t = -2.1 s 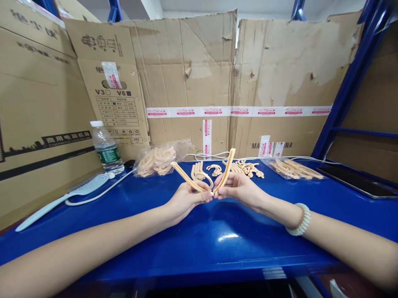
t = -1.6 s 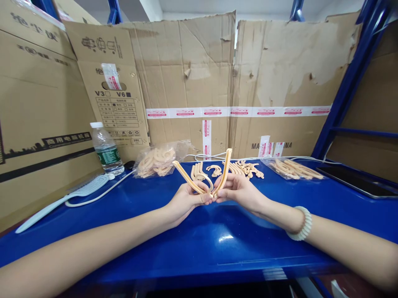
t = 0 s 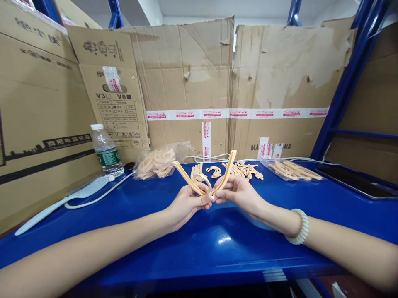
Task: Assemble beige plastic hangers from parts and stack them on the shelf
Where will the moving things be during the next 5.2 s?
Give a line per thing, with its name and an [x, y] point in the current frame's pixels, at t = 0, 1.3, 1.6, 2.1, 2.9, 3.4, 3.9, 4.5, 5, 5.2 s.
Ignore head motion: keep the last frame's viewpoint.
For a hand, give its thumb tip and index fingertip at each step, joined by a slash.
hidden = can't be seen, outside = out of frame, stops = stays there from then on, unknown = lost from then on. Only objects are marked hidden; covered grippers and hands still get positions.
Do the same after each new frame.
beige hanger arm with hook: [192, 184] [192, 184] [187, 176] [202, 196] stops
beige hanger arm: [227, 174] [225, 172] [225, 178] [235, 193] stops
left hand: [216, 198]/[209, 195] [212, 189]/[207, 185] [197, 178]/[194, 175] [191, 197]/[190, 194] [193, 194]/[189, 194] [193, 191]/[189, 193] [194, 191]/[190, 193] [190, 178]/[197, 177] [190, 182]/[197, 180] [191, 182]/[196, 182]
right hand: [214, 194]/[216, 187] [212, 190]/[215, 183] [231, 181]/[228, 176] [246, 195]/[245, 190] [247, 199]/[246, 193] [247, 199]/[246, 192] [247, 199]/[246, 192] [222, 170]/[211, 163] [215, 174]/[212, 175] [213, 168]/[213, 171]

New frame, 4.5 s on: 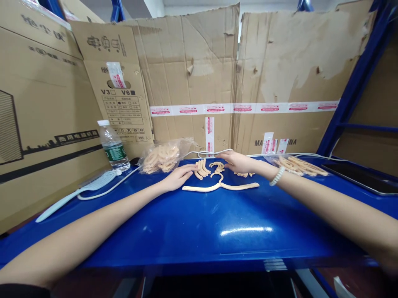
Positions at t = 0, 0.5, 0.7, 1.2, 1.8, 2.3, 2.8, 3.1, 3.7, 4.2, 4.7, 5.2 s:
beige hanger arm: [197, 173] [197, 174] [195, 176] [194, 177] [206, 169] [206, 179] [201, 182] [199, 184] [199, 185] [201, 192] [199, 187] [198, 181]
beige hanger hook: [217, 165] [216, 165] [215, 164] [226, 159] [222, 176] [220, 173] [228, 175] [230, 171] [226, 171] stops
left hand: [194, 172]/[200, 172] [194, 176]/[201, 175] [195, 177]/[199, 176] [195, 176]/[197, 179] [208, 177]/[212, 179] [215, 189]/[202, 188] [216, 189]/[208, 185] [216, 190]/[208, 187] [216, 190]/[207, 189] [216, 194]/[207, 195] [218, 193]/[208, 194] [217, 188]/[206, 189]
right hand: [225, 165]/[214, 159] [218, 169]/[214, 170] [216, 163]/[215, 166] [222, 162]/[222, 165] [225, 173]/[222, 174] [218, 187]/[229, 177] [220, 184]/[225, 184] [218, 188]/[219, 186] [219, 188]/[220, 188] [216, 192]/[223, 190] stops

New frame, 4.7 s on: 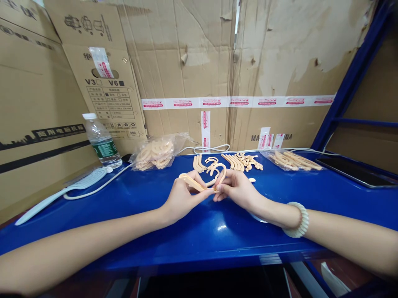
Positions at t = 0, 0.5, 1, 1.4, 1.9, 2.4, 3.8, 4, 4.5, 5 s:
beige hanger arm: [193, 184] [192, 178] [189, 180] [190, 183] [190, 187] [194, 192] [192, 178] [190, 177] stops
beige hanger hook: [221, 169] [224, 170] [222, 166] [226, 165] [223, 165] [221, 167] [218, 170] [217, 169] [214, 170] [211, 165]
left hand: [214, 190]/[203, 191] [212, 185]/[201, 186] [216, 189]/[207, 186] [215, 190]/[206, 188] [214, 190]/[207, 190] [216, 195]/[210, 196] [216, 191]/[206, 188] [215, 189]/[206, 185] [215, 193]/[209, 188] [215, 187]/[211, 184]
right hand: [212, 189]/[217, 186] [212, 187]/[219, 185] [210, 185]/[215, 185] [213, 186]/[213, 185] [215, 191]/[217, 188] [215, 194]/[218, 190] [209, 188]/[218, 190] [209, 186]/[216, 189] [210, 181]/[212, 186] [232, 169]/[224, 165]

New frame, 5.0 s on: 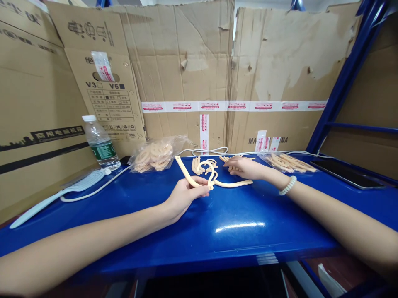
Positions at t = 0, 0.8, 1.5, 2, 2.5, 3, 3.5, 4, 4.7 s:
beige hanger arm: [188, 177] [187, 177] [184, 177] [181, 178] [182, 177] [185, 179] [187, 178] [187, 175] [178, 167]
beige hanger hook: [210, 167] [213, 166] [213, 167] [209, 171] [202, 169] [200, 176] [201, 179] [203, 171] [200, 152]
beige hanger arm: [225, 161] [230, 155] [218, 162] [216, 161] [225, 167] [223, 167] [222, 170] stops
left hand: [214, 189]/[210, 186] [212, 187]/[209, 183] [209, 186]/[207, 182] [211, 187]/[203, 182] [211, 187]/[208, 183] [213, 194]/[207, 189] [215, 198]/[207, 192] [212, 192]/[205, 188] [193, 170]/[191, 168]
right hand: [230, 171]/[223, 167] [232, 154]/[228, 155] [228, 165]/[227, 159] [222, 178]/[221, 168] [216, 185]/[215, 177] [214, 187]/[213, 176] [213, 194]/[214, 186] [207, 196]/[212, 186] [230, 174]/[229, 170]

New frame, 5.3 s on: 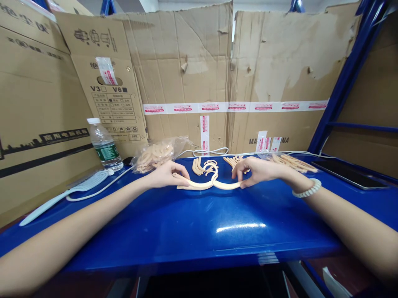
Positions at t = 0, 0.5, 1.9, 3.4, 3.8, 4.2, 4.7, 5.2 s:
beige hanger hook: [212, 165] [211, 174] stops
left hand: [189, 186]/[189, 182] [192, 194]/[192, 193] [192, 191]/[193, 186] [192, 185]/[191, 182] [190, 181]/[191, 180] [187, 173]/[194, 171] stops
right hand: [241, 188]/[240, 185] [241, 192]/[241, 189] [244, 187]/[238, 182] [243, 186]/[239, 183] [240, 181]/[239, 182] [240, 181]/[239, 182] [226, 166]/[220, 162] [214, 168]/[207, 171]

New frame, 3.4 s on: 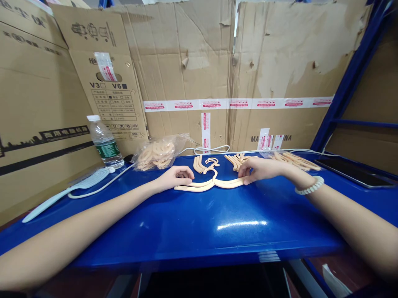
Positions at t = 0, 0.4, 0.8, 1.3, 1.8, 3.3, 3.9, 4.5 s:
beige hanger arm: [195, 166] [195, 166] [195, 166] [195, 166] [195, 166] [208, 171] [195, 177] [194, 181]
beige hanger hook: [211, 160] [211, 160] [211, 160] [211, 160] [210, 161] [224, 165] [225, 161] [231, 162]
left hand: [193, 182]/[192, 180] [191, 179]/[192, 178] [188, 171]/[195, 168] [189, 169]/[198, 168] [189, 170]/[197, 169] [208, 181]/[206, 168] [213, 187]/[205, 182] [213, 188]/[206, 185]
right hand: [245, 184]/[241, 181] [242, 179]/[241, 180] [242, 179]/[241, 180] [228, 164]/[221, 160] [215, 166]/[208, 169] [221, 167]/[222, 169] [219, 181]/[217, 165] [217, 183]/[219, 177]

